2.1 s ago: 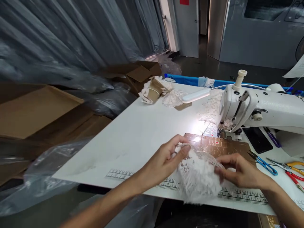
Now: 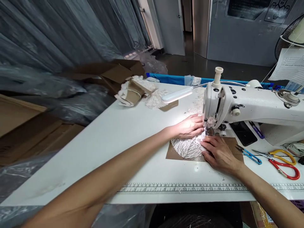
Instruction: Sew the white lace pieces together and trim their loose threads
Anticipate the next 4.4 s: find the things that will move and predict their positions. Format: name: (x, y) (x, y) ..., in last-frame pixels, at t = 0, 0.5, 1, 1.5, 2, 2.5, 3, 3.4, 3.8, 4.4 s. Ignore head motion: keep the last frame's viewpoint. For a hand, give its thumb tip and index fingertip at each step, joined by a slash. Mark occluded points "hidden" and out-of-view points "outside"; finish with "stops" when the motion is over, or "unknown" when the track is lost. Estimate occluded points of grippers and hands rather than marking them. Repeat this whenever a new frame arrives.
white lace piece: (188, 146) (190, 145) (195, 147) (197, 138) (197, 138) (197, 140) stops
left hand: (204, 129)/(201, 133) (203, 126)/(202, 129) (193, 146)/(194, 145) (197, 146)/(198, 149) (199, 149)/(199, 152) (198, 141)/(199, 144) (199, 149)/(202, 151) stops
right hand: (203, 151)/(198, 145) (205, 152)/(197, 145) (211, 149)/(202, 146) (209, 157)/(201, 156) (211, 145)/(202, 141) (211, 152)/(201, 151) (215, 146)/(204, 146) (214, 147)/(204, 147) (210, 155)/(200, 159) (212, 152)/(201, 154)

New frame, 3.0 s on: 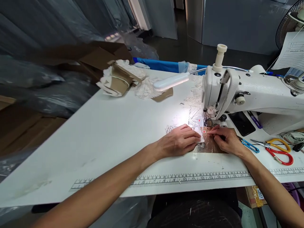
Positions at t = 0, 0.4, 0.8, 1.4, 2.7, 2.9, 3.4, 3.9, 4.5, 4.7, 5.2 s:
left hand: (198, 141)/(201, 143) (197, 140)/(200, 142) (199, 142)/(200, 143) (198, 141)/(200, 144) (198, 143)/(198, 147) (198, 142)/(197, 146) (197, 140)/(196, 144) (197, 143)/(197, 145) (198, 143)/(198, 146) (197, 143)/(198, 143) (196, 138)/(194, 138)
right hand: (213, 137)/(203, 137) (213, 138)/(203, 139) (209, 146)/(199, 150) (211, 143)/(200, 145) (208, 139)/(199, 134) (210, 140)/(198, 134) (210, 139)/(198, 134) (210, 140)/(198, 136) (209, 143)/(198, 142) stops

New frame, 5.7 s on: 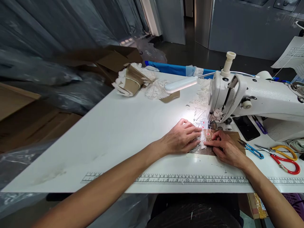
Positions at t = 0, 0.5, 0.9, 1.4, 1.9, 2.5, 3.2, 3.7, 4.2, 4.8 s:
left hand: (200, 139)/(201, 136) (201, 142)/(201, 135) (202, 142)/(201, 135) (202, 141)/(203, 136) (205, 133)/(204, 131) (203, 132)/(205, 129) (202, 132)/(205, 129) (203, 132)/(205, 129) (203, 130)/(204, 126) (204, 133)/(206, 129)
right hand: (212, 146)/(201, 144) (212, 146)/(201, 145) (212, 146)/(201, 145) (212, 146)/(201, 145) (213, 144)/(203, 139) stops

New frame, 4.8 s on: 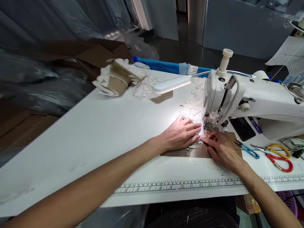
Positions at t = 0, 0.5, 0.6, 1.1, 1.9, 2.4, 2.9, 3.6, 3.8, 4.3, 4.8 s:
white lace piece: (198, 134) (198, 135) (198, 135) (198, 134) (197, 134) (197, 135) (198, 134) (198, 134) (198, 134) (197, 132) (196, 128)
left hand: (199, 135)/(202, 130) (199, 135)/(203, 131) (199, 135)/(203, 131) (201, 136)/(201, 133) (200, 138)/(197, 135) (200, 139)/(199, 134) (200, 137)/(201, 133) (200, 134)/(200, 134) (201, 133)/(199, 132) (200, 136)/(198, 133) (199, 126)/(199, 130)
right hand: (209, 145)/(199, 140) (209, 146)/(198, 140) (210, 146)/(198, 140) (210, 144)/(199, 139) (211, 142)/(199, 139) (211, 142)/(199, 140) (210, 144)/(199, 139) (208, 141)/(201, 133) (208, 140)/(202, 130) (216, 132)/(215, 132) (210, 138)/(205, 134)

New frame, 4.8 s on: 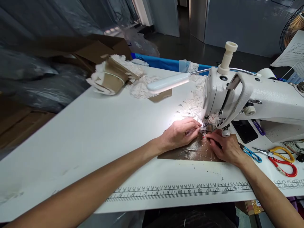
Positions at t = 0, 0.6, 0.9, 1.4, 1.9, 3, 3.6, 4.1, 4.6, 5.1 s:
blue thread snips: (251, 153) (251, 153) (251, 153) (251, 153) (251, 153) (251, 153) (251, 153) (250, 153) (233, 147) (228, 141)
left hand: (199, 128)/(199, 132) (201, 134)/(200, 137) (201, 133)/(199, 136) (202, 135)/(200, 136) (201, 134)/(200, 137) (201, 135)/(199, 137) (200, 136)/(198, 138) (199, 133)/(201, 137) (203, 130)/(202, 126) (200, 139)/(199, 136)
right hand: (210, 140)/(205, 135) (208, 143)/(202, 137) (208, 144)/(202, 138) (212, 138)/(205, 131) (212, 141)/(204, 135) (225, 146)/(215, 139) (209, 142)/(202, 135) (248, 151)/(244, 143) (228, 144)/(228, 144) (224, 139)/(221, 134)

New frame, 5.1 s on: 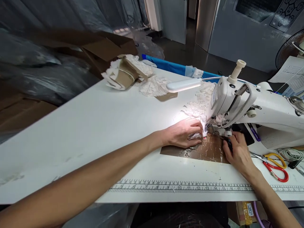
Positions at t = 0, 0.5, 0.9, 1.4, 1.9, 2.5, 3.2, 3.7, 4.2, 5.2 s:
white lace piece: (197, 133) (199, 130) (200, 131) (200, 133) (200, 132) (199, 131) (196, 135) (195, 135) (196, 132) (182, 142)
blue thread snips: (228, 142) (237, 145) (237, 145) (237, 145) (237, 145) (237, 145) (237, 145) (237, 145) (235, 147) (215, 145)
left hand: (202, 139)/(201, 137) (203, 132)/(201, 134) (203, 134)/(199, 137) (201, 138)/(201, 138) (203, 135)/(199, 138) (200, 137)/(198, 140) (200, 140)/(201, 136) (200, 139)/(202, 134) (203, 135)/(206, 127) (194, 127)/(194, 128)
right hand: (224, 141)/(221, 137) (208, 143)/(202, 137) (208, 144)/(201, 139) (213, 138)/(205, 133) (211, 141)/(203, 135) (209, 142)/(202, 136) (210, 139)/(206, 133) (213, 133)/(212, 133) (229, 144)/(225, 137) (213, 144)/(211, 146)

